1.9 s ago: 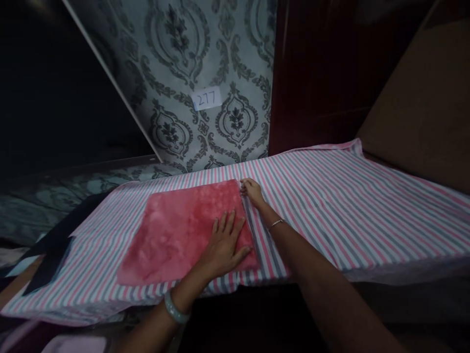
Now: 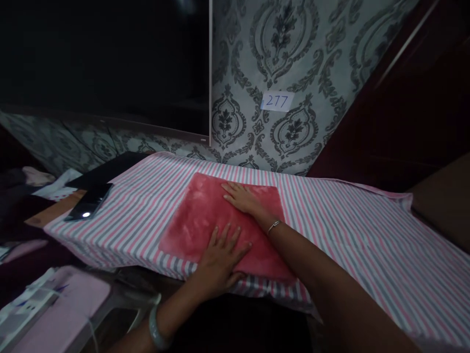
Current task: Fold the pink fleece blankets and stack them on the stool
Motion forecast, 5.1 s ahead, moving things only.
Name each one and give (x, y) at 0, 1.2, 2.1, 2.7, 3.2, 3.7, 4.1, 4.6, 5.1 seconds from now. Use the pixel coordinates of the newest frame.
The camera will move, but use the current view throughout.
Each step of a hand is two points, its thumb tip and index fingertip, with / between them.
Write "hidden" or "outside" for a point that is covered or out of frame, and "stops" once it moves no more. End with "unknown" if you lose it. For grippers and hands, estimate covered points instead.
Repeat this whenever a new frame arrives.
left hand: (241, 274)/(251, 245) (215, 250)/(215, 224) (215, 252)/(215, 227) (199, 246)/(199, 224) (198, 245)/(198, 225) (233, 262)/(235, 234) (240, 270)/(247, 245) (238, 269)/(246, 246) (271, 284)/(277, 251)
right hand: (223, 195)/(222, 185) (193, 194)/(192, 184) (195, 197)/(194, 186) (185, 199)/(186, 189) (186, 195)/(186, 185) (230, 190)/(229, 180) (223, 195)/(222, 185) (223, 198)/(222, 187) (250, 188)/(247, 180)

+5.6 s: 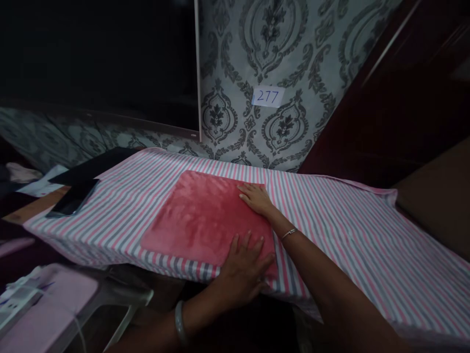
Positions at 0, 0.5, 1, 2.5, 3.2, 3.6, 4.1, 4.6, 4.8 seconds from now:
folded pink fleece blanket: (214, 219) (214, 219) (214, 219) (244, 186) (226, 236) stops
left hand: (266, 285)/(274, 255) (268, 290)/(274, 255) (182, 255)/(192, 232) (148, 121)/(162, 104) (196, 173)/(192, 171) (218, 196)/(217, 184) (216, 198)/(215, 186) (214, 195)/(211, 178) (207, 209)/(206, 187)
right hand: (239, 194)/(237, 186) (240, 194)/(238, 186) (272, 239)/(265, 222) (344, 147)/(330, 140) (273, 182)/(269, 184) (249, 196)/(249, 188) (251, 198)/(252, 190) (254, 197)/(255, 187) (251, 219)/(254, 199)

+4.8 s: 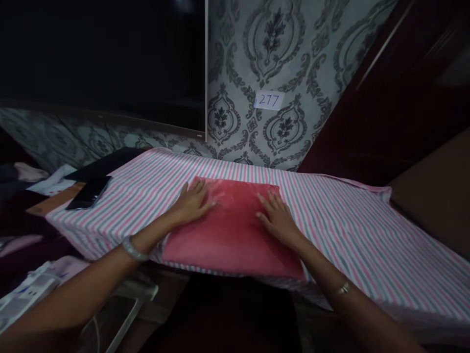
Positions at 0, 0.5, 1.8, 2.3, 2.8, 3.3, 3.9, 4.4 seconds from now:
left hand: (215, 202)/(213, 183) (212, 227)/(211, 205) (226, 193)/(221, 183) (227, 192)/(222, 181) (214, 224)/(215, 206) (212, 227)/(213, 210) (166, 252)/(187, 228) (176, 250)/(184, 226)
right hand: (255, 211)/(258, 194) (254, 232)/(256, 213) (243, 193)/(244, 186) (244, 192)/(245, 185) (258, 230)/(256, 213) (260, 230)/(258, 215) (278, 269)/(277, 243) (282, 265)/(286, 241)

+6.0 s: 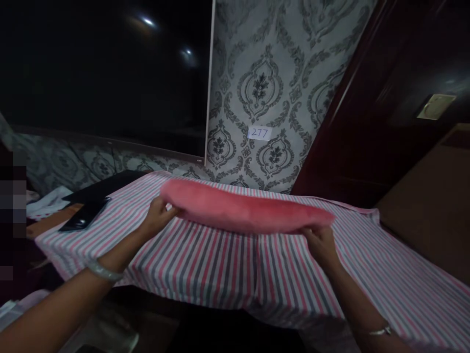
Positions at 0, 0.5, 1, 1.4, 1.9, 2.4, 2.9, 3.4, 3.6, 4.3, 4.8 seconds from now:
folded pink fleece blanket: (245, 209) (230, 230) (230, 234) (230, 231) (230, 231) (230, 231) (226, 228) (227, 228) (236, 223) (307, 239) (314, 241)
left hand: (183, 201)/(183, 197) (200, 183)/(194, 192) (201, 193)/(194, 195) (219, 206)/(215, 196) (218, 206)/(215, 197) (207, 209)/(205, 195) (191, 212)/(188, 213) unknown
right hand: (295, 220)/(294, 217) (275, 196)/(271, 202) unknown

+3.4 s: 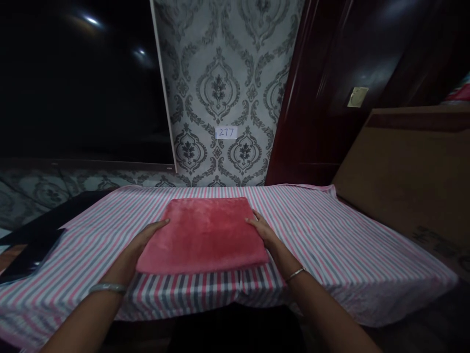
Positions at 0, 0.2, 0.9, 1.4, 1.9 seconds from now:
folded pink fleece blanket: (206, 234) (211, 228) (277, 227) (282, 228) (283, 254)
right hand: (245, 218)/(249, 209) (254, 210)/(256, 200) (310, 213)/(309, 205) (349, 259)/(338, 264) (326, 269)/(306, 262)

